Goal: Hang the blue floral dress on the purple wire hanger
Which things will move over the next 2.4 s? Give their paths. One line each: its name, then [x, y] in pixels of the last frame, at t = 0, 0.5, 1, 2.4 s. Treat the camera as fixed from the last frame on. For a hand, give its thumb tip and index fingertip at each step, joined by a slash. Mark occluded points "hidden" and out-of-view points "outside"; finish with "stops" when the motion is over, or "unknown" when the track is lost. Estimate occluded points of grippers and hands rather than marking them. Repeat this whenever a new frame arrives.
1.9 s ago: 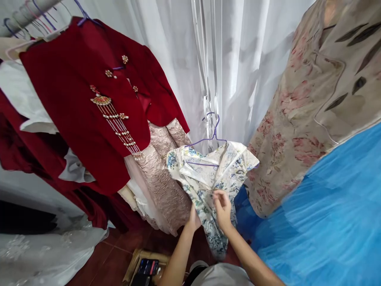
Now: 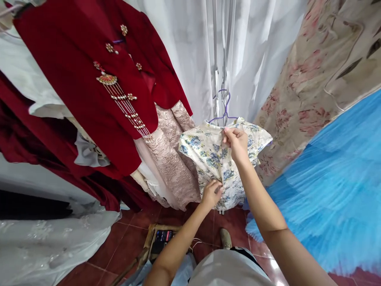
blue floral dress: [220, 160] [219, 163] [216, 154] [240, 172]
left hand: [222, 186]/[223, 186] [222, 135]/[223, 137] [173, 121]/[172, 124] [196, 156]/[197, 158]
right hand: [224, 127]/[224, 136] [223, 136]/[226, 145] [218, 166]/[223, 172] [273, 141]/[267, 143]

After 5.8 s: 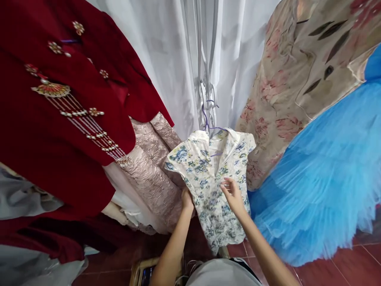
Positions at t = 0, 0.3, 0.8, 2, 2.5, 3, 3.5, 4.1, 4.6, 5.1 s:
blue floral dress: [211, 183] [214, 166] [210, 161] [212, 169] [214, 175] [210, 166] [204, 168] [220, 205] [260, 189] [231, 171]
left hand: [192, 185]/[194, 190] [205, 188]/[205, 188] [207, 176]/[207, 167] [219, 196]/[216, 202] [209, 141]/[212, 136] [207, 135]/[208, 137] [160, 139]/[161, 142] [217, 182]/[217, 182] [226, 203]/[224, 208] [201, 193]/[196, 196]
right hand: [221, 185]/[223, 179] [213, 167]/[215, 168] [212, 168]/[213, 168] [214, 137]/[220, 139] [218, 138]/[218, 144] [212, 145]/[215, 151] [210, 178]/[215, 183] [212, 196]/[214, 198] [267, 151]/[270, 152] [229, 130]/[230, 131]

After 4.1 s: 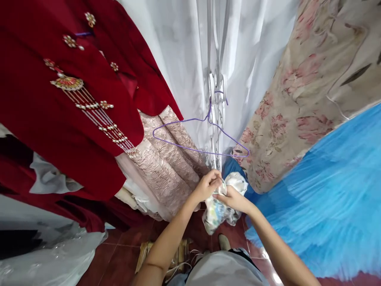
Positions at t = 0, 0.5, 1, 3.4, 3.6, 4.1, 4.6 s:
blue floral dress: [223, 205] [269, 195] [238, 172] [212, 166] [218, 160] [217, 159] [214, 161]
left hand: [221, 183]/[222, 182] [230, 204]/[227, 209] [204, 191]/[199, 193] [184, 181]/[188, 178] [202, 179]/[202, 179] [216, 175]/[215, 170] [211, 178]/[210, 175]
right hand: [215, 195]/[217, 197] [282, 154]/[286, 155] [239, 128]/[241, 128] [227, 185]/[224, 184] [217, 173]/[218, 172] [215, 162]/[215, 165] [217, 166]/[218, 168]

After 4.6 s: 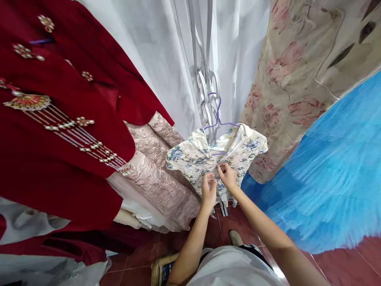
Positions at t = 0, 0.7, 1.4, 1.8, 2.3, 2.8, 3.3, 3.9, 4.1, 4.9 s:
blue floral dress: [215, 160] [217, 160] [224, 165] [222, 170] [218, 164] [226, 171] [237, 167] [228, 164] [217, 167] [228, 214]
left hand: [215, 178]/[213, 175] [219, 181]/[216, 174] [230, 182]/[230, 182] [227, 186]/[226, 190] [229, 190]/[227, 192] [223, 132]/[225, 129] [224, 130]/[223, 134] [188, 124]/[190, 128] [158, 139]/[157, 140] [231, 193]/[228, 188]
right hand: [218, 165]/[219, 166] [219, 162]/[221, 163] [233, 180]/[235, 181] [224, 150]/[225, 154] [220, 123]/[235, 126] [231, 132]/[231, 133] [228, 141]/[227, 145] [223, 177]/[223, 182] [221, 182]/[221, 186] [231, 192]/[233, 199]

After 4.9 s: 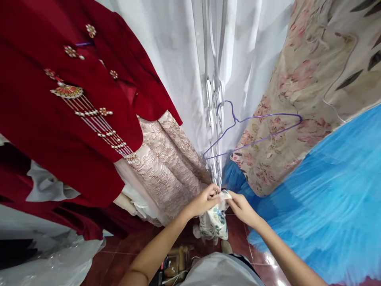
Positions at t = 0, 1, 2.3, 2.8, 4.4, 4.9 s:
blue floral dress: [215, 218] [221, 191] [207, 188] [216, 184] hidden [219, 195]
purple wire hanger: [241, 129] [241, 129] [228, 143] [230, 143] hidden hidden
left hand: [223, 199]/[222, 194] [194, 186]/[199, 186] [191, 154]/[180, 155] [206, 139]/[199, 138] unknown
right hand: [223, 198]/[225, 205] [232, 154]/[227, 155] [228, 160]/[233, 169] [232, 166]/[229, 173] [252, 192]/[246, 189] [251, 212]/[248, 216]

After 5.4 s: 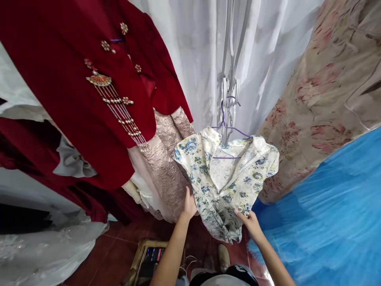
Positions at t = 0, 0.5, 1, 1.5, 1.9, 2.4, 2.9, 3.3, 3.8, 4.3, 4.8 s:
blue floral dress: [221, 183] [228, 181] [233, 185] [228, 173] [233, 180] [225, 177] [225, 176] [222, 179] [222, 175] [223, 172] [213, 169]
left hand: [185, 188]/[203, 188] [217, 211]/[216, 207] [225, 212]/[225, 214] [224, 211]/[222, 213] [223, 165]/[221, 171] [217, 131]/[214, 133] [211, 143]/[210, 150] [220, 152]/[219, 155] [214, 150]/[223, 151] [223, 144]/[226, 146] [174, 131]/[177, 132]
right hand: [234, 212]/[236, 210] [241, 225]/[239, 225] [250, 225]/[252, 223] [221, 210]/[223, 218] [224, 215]/[227, 229] [220, 214]/[223, 226] [221, 216]/[224, 228] [223, 190]/[225, 194] [220, 151]/[218, 161] [227, 145]/[225, 157] [219, 173]/[220, 184]

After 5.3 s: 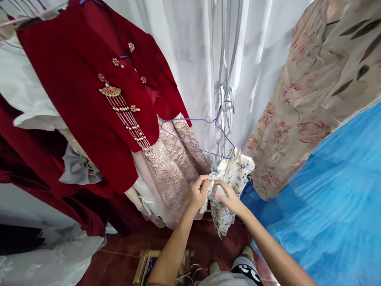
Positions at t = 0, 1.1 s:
left hand: [206, 180]/[209, 180] [208, 195]/[210, 192]
right hand: [214, 194]/[213, 185] [228, 140]/[227, 143]

